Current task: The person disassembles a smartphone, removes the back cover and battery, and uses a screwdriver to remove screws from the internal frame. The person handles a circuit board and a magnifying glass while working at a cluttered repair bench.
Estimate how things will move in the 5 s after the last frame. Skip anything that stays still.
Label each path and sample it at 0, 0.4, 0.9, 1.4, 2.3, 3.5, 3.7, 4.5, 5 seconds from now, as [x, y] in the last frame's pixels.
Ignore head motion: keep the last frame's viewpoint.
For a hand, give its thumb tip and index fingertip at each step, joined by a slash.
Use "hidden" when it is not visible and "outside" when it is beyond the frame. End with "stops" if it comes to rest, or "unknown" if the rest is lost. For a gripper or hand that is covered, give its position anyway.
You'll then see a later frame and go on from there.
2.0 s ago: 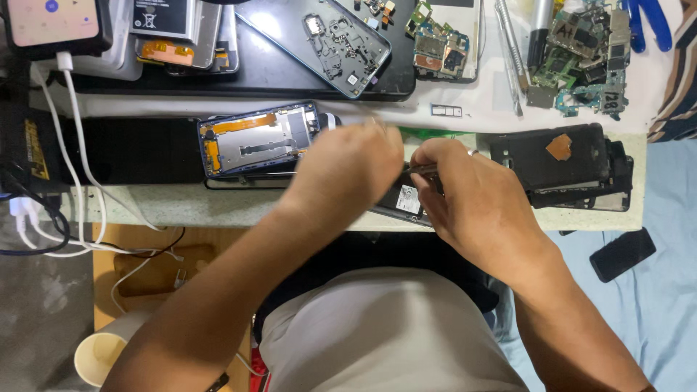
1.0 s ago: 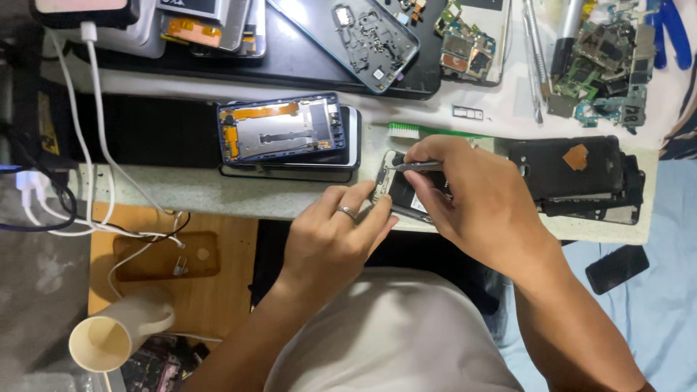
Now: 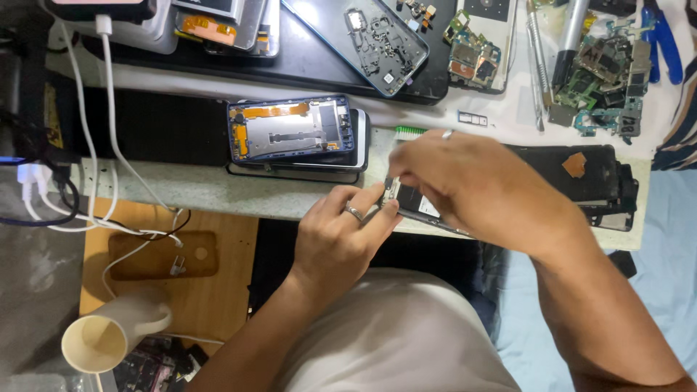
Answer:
left hand: [393, 220]/[389, 202] [394, 220]/[391, 204] [392, 220]/[391, 204] [393, 221]/[392, 205] [399, 183]/[384, 191] [394, 183]/[381, 187] [389, 182]/[386, 183] [389, 185]/[388, 181] [377, 209]/[386, 188]
right hand: [406, 185]/[401, 159] [412, 184]/[416, 164] [413, 190]/[418, 173] [425, 192]/[414, 175] [423, 193]/[415, 166] [436, 186]/[448, 171] [434, 187]/[444, 169] [429, 186]/[437, 162] [431, 184]/[445, 168]

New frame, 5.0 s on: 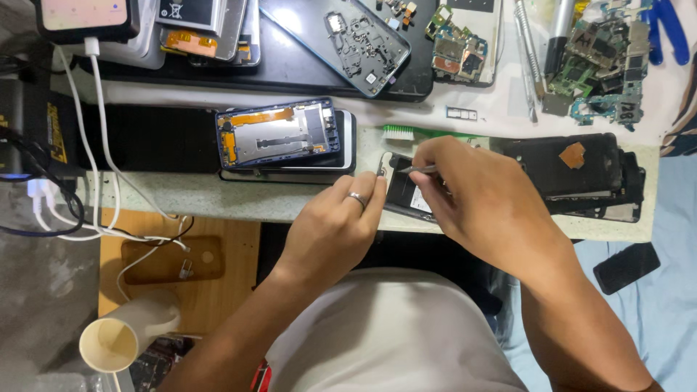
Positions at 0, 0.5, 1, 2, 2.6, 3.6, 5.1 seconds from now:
small metal precision screwdriver: [425, 169] [414, 168] [402, 162] [414, 153] [422, 150] [447, 178] [445, 184]
left hand: [367, 204]/[374, 184] [389, 210]/[382, 176] [388, 209]/[380, 175] [388, 208]/[379, 175] [388, 209]/[378, 178] [386, 186]/[379, 175] [376, 181]/[376, 185]
right hand: [414, 177]/[427, 161] [404, 178]/[417, 163] [392, 172]/[407, 152] [401, 166]/[413, 141] [408, 164]/[420, 138] [434, 184]/[449, 165] [436, 191]/[452, 180]

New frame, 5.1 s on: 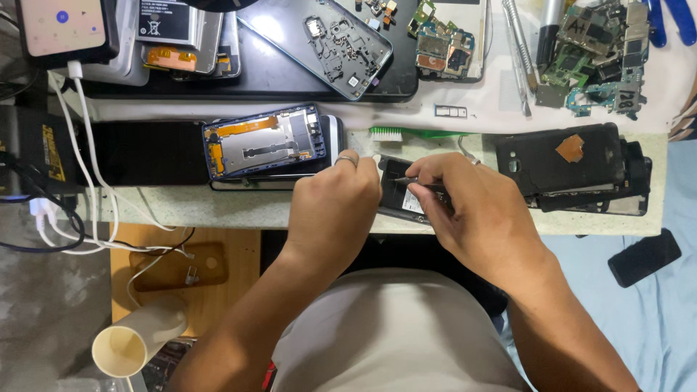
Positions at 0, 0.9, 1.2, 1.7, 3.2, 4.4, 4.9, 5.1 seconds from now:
small metal precision screwdriver: [423, 182] [404, 180] [410, 181] [411, 177] [372, 182] hidden hidden hidden
left hand: [360, 182]/[360, 185] [362, 184]/[365, 180] [363, 137]/[347, 137] [337, 26]/[331, 29] [377, 225]/[367, 203] [373, 223]/[365, 200] [364, 198]/[356, 187] [362, 200]/[357, 187]
right hand: [414, 189]/[427, 177] [409, 191]/[413, 172] [408, 188]/[413, 170] [402, 183]/[411, 167] [375, 191]/[383, 179] [361, 187]/[366, 164] [363, 187]/[360, 160] [366, 194]/[363, 170]

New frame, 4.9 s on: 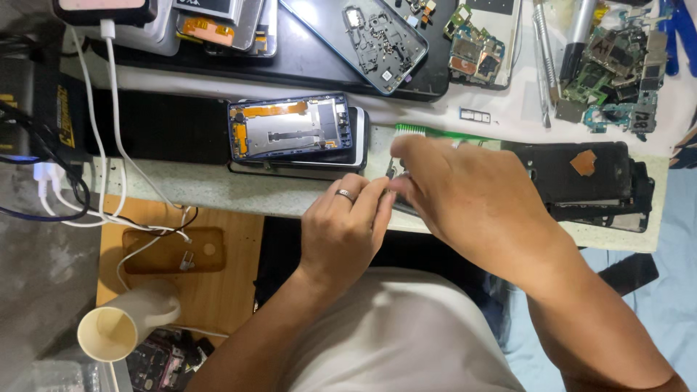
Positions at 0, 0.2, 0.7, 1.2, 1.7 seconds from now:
left hand: [390, 196]/[385, 184] [388, 198]/[385, 185] [394, 198]/[384, 200] [394, 199]/[385, 190] [393, 199]/[382, 187]
right hand: [400, 184]/[401, 156] [402, 191]/[402, 167] [402, 198]/[407, 176] [411, 195]/[406, 169] [416, 197]/[406, 174]

